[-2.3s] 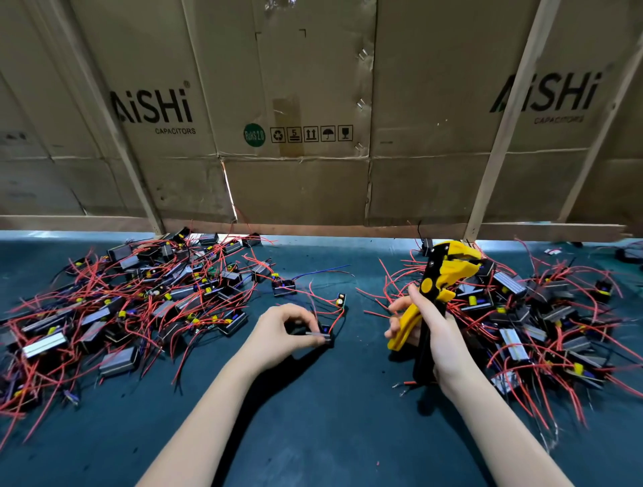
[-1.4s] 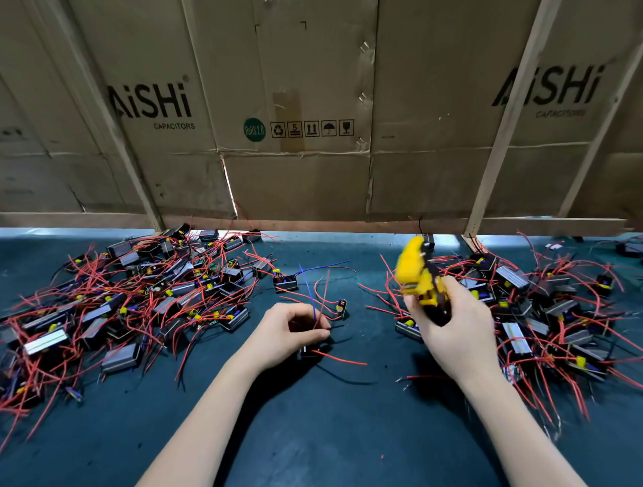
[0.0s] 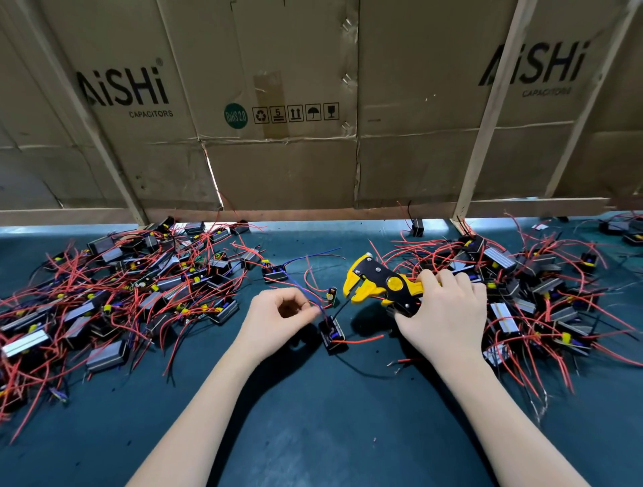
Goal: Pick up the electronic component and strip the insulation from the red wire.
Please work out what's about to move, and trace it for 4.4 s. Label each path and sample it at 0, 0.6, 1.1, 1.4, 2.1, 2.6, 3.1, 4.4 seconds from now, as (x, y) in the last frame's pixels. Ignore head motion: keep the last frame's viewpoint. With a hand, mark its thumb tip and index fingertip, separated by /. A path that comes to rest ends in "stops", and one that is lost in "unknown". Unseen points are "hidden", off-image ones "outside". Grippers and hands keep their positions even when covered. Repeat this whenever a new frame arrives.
black component with red, black and blue wires: (333, 335) (335, 335) (334, 336) (334, 337) (329, 334) (308, 327) stops
left hand: (318, 309)/(308, 319) (340, 316)/(338, 316) (336, 317)/(335, 317) (336, 317)/(336, 317) (331, 316)/(331, 311) (338, 336)/(339, 336) (330, 313)/(330, 325) (330, 315)/(332, 319)
right hand: (396, 313)/(429, 296) (402, 310)/(433, 294) (399, 310)/(432, 297) (395, 312)/(426, 306) (393, 311)/(427, 295) (394, 307)/(427, 294) (393, 308)/(426, 295) (388, 310)/(420, 315)

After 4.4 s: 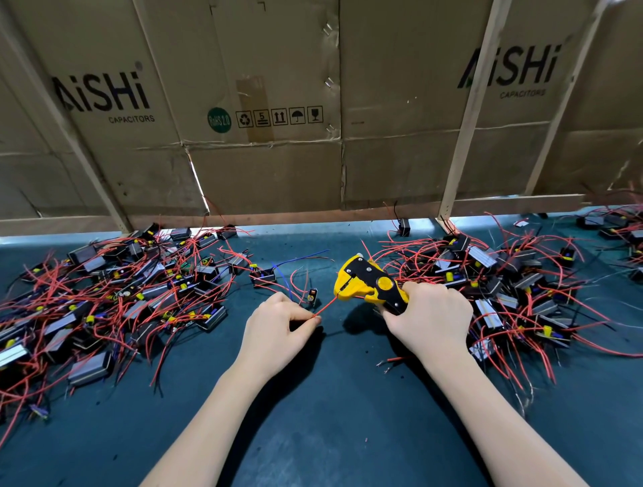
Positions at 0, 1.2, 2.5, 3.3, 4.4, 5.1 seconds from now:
yellow and black wire stripper: (371, 284) (338, 323) (402, 262) (377, 272) (380, 275) (372, 285)
black component with red, black and blue wires: (298, 326) (443, 229) hidden hidden hidden hidden
black and silver component with red wires: hidden hidden hidden hidden (226, 257) (311, 334)
left hand: (319, 318)/(321, 322) (360, 260)/(371, 227) (173, 294)/(163, 292) (174, 287)/(182, 274) (226, 260)/(223, 247) (321, 309)/(322, 309)
right hand: (376, 310)/(408, 314) (359, 341)/(372, 311) (377, 278)/(367, 292) (356, 297)/(352, 302) (353, 294)/(356, 315) (381, 292)/(409, 269)

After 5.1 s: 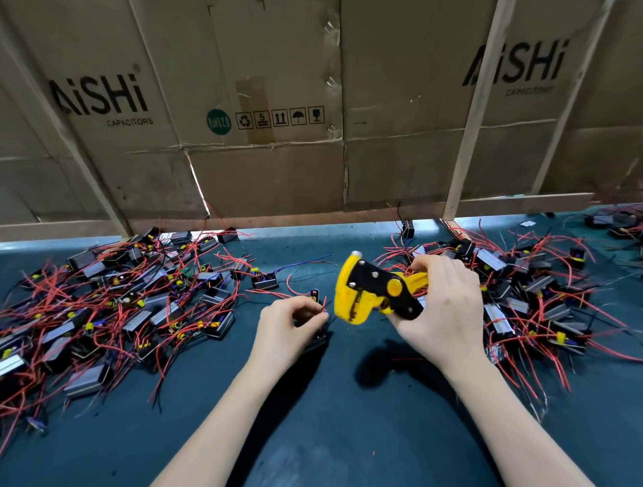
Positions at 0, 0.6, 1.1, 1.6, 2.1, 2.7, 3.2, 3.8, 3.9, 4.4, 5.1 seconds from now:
yellow and black wire stripper: (378, 290) (388, 286) (388, 284) (374, 289) (370, 293) (370, 300) (369, 302) (381, 296) (381, 297) stops
black and silver component with red wires: (314, 340) (322, 356) (325, 357) (328, 361) (330, 360) (331, 363) (331, 366) (331, 367) (331, 366) (323, 355) (323, 356)
left hand: (325, 315)/(326, 315) (331, 317)/(331, 324) (334, 316)/(332, 322) (336, 316)/(334, 326) (335, 315)/(333, 324) (334, 319)/(331, 330) (333, 321)/(329, 332) (352, 343)/(349, 344) (350, 343)/(349, 342) (337, 329)/(338, 326) (336, 330)/(337, 328)
right hand: (387, 297)/(416, 274) (409, 305)/(440, 289) (405, 306)/(438, 290) (388, 305)/(423, 291) (385, 312)/(418, 298) (385, 324)/(416, 317) (382, 324)/(414, 315) (396, 319)/(426, 302) (397, 321)/(427, 303) (392, 320)/(420, 305) (387, 317)/(416, 313)

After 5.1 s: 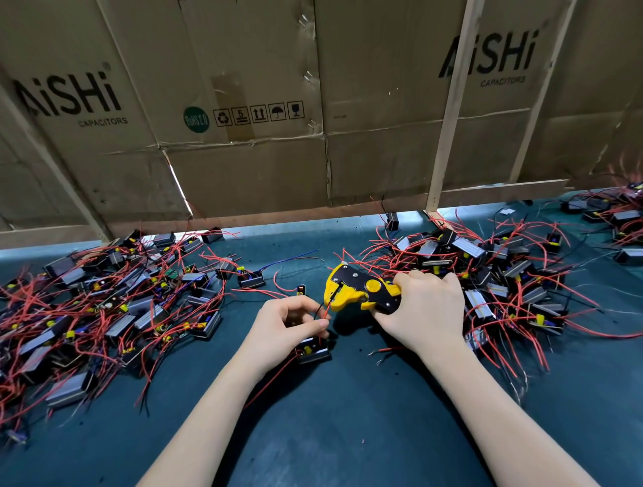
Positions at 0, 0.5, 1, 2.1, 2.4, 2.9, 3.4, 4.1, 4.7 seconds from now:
yellow and black wire stripper: (362, 289) (361, 292) (362, 285) (348, 303) (351, 281) (377, 262) (389, 257) stops
black and silver component with red wires: (312, 350) (310, 351) (308, 352) (461, 271) (461, 271) hidden hidden hidden hidden
left hand: (324, 324)/(324, 322) (323, 325)/(323, 325) (321, 326)/(319, 326) (312, 242)/(317, 214) (173, 264)/(176, 244) (179, 295)/(173, 284) (174, 297)/(172, 283) (135, 316)/(131, 297) (102, 275)/(84, 259)
right hand: (373, 309)/(401, 303) (370, 310)/(400, 309) (376, 306)/(406, 290) (356, 320)/(381, 303) (338, 305)/(354, 305) (362, 278)/(372, 285) (368, 276)/(380, 287) (360, 280)/(352, 289) (365, 278)/(355, 287)

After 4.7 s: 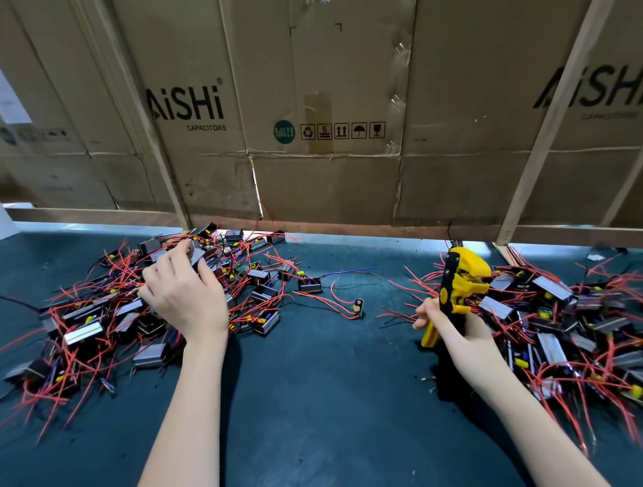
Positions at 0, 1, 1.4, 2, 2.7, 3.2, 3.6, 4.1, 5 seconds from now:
yellow and black wire stripper: (457, 289) (452, 292) (457, 289) (451, 290) (452, 290) (448, 292) (450, 292) (449, 294) (444, 291)
black component with purple and red wires: (195, 256) (348, 341) (347, 335) (235, 264) hidden hidden hidden hidden hidden
grey component with short red and black wires: hidden hidden hidden hidden hidden (263, 288) (265, 284) (262, 279) (261, 196)
left hand: (193, 260)/(181, 244) (343, 316)/(345, 319) (364, 343)/(361, 335) (256, 266)/(247, 257) (314, 315)/(307, 305) (268, 283)/(257, 283) (274, 285)/(261, 271) (263, 272)/(263, 268) (266, 207)/(264, 205)
right hand: (433, 304)/(417, 310) (422, 302)/(433, 335) (430, 307)/(438, 333) (421, 311)/(432, 336) (423, 310)/(433, 335) (421, 314)/(432, 337) (423, 315)/(431, 336) (419, 316)/(431, 339) (422, 314)/(429, 334)

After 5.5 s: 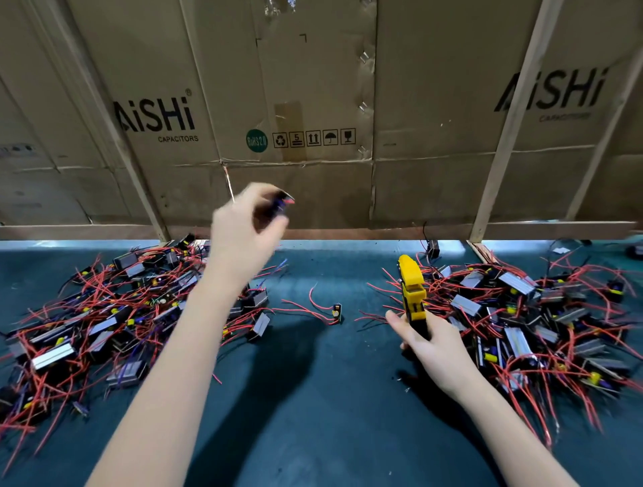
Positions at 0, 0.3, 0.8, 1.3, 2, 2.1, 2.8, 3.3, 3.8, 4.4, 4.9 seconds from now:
yellow and black wire stripper: (413, 294) (417, 295) (391, 304) (388, 303) (385, 310) (385, 310) (387, 310) (393, 310) (395, 310) (381, 326) (379, 323)
grey component with short red and black wires: (273, 207) (342, 347) (336, 339) (317, 347) (319, 345) (318, 345) (324, 346) (334, 351) (323, 367) stops
left hand: (282, 219)/(280, 197) (349, 357)/(351, 345) (350, 338)/(351, 332) (330, 328)/(330, 337) (335, 327)/(336, 339) (334, 327)/(336, 338) (340, 330)/(340, 342) (337, 335)/(343, 337) (346, 344)/(356, 353) (348, 350)/(355, 363) (347, 350)/(355, 362)
right hand: (385, 315)/(398, 332) (394, 316)/(400, 333) (385, 326)/(422, 331) (388, 324)/(427, 328) (386, 331)/(425, 333) (386, 332)/(425, 333) (387, 330)/(424, 338) (393, 333)/(431, 334) (404, 336)/(438, 327) (386, 341)/(420, 337) (386, 345)/(420, 345)

